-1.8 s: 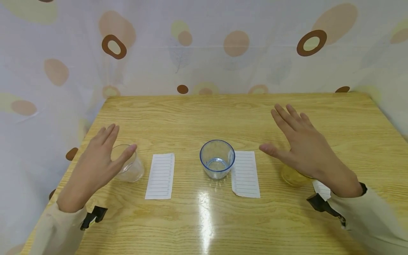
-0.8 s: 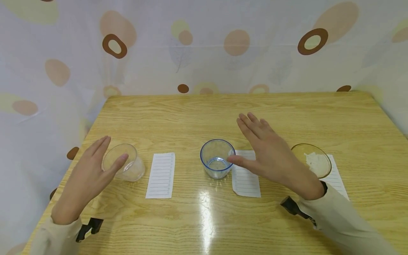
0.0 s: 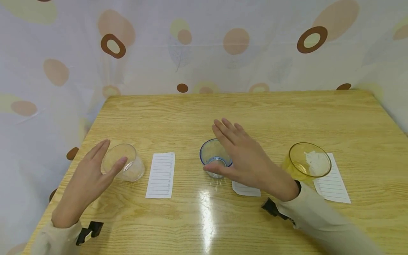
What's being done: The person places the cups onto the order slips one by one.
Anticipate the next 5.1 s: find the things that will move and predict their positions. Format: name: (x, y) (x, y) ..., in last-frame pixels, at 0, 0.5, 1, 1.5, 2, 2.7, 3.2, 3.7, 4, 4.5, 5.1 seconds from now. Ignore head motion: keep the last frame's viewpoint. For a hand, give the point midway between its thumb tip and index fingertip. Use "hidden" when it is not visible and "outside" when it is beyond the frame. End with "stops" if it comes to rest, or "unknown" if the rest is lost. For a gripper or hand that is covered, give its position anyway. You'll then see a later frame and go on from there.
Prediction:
left hand: (125, 148) (124, 150) (123, 153) (121, 155) (122, 156) (122, 157) (122, 157) (123, 158) (126, 158) stops
right hand: (214, 145) (200, 153) (188, 159) (175, 169) (170, 178) (174, 174) stops

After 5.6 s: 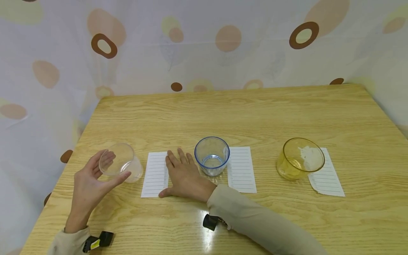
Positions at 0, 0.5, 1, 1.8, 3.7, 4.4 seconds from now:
clear colorless cup: (121, 162) (126, 162) (133, 162) (143, 161) (146, 163) (147, 163)
left hand: (126, 159) (132, 159) (138, 159) (148, 159) (150, 160) (151, 160)

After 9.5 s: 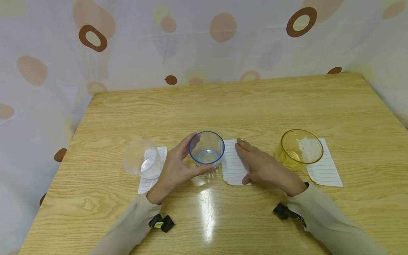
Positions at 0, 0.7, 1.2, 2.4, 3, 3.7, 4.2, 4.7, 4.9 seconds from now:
blue-rimmed glass cup: (207, 150) (206, 150) (206, 150) (206, 150) (206, 151) (215, 150) (223, 150) (230, 151) (232, 151)
left hand: (211, 149) (210, 149) (210, 149) (210, 149) (211, 150) (218, 150) (226, 149) (231, 149) (233, 150)

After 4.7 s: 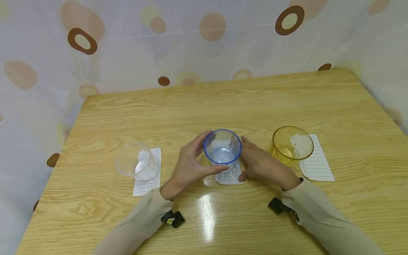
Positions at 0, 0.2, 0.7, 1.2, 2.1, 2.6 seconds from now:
left hand: (224, 148) (226, 149) (227, 150) (228, 151) (234, 146) (247, 142)
right hand: (237, 160) (236, 161) (236, 160) (238, 160) (252, 171) (289, 176)

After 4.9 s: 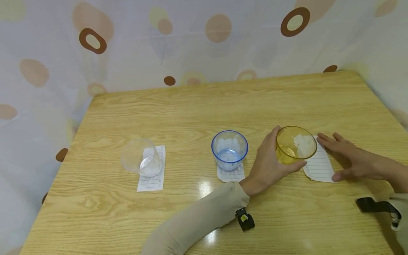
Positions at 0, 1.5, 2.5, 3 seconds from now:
yellow glass cup: (295, 146) (321, 147) (334, 148) (335, 148)
left hand: (295, 142) (319, 143) (332, 144) (333, 144)

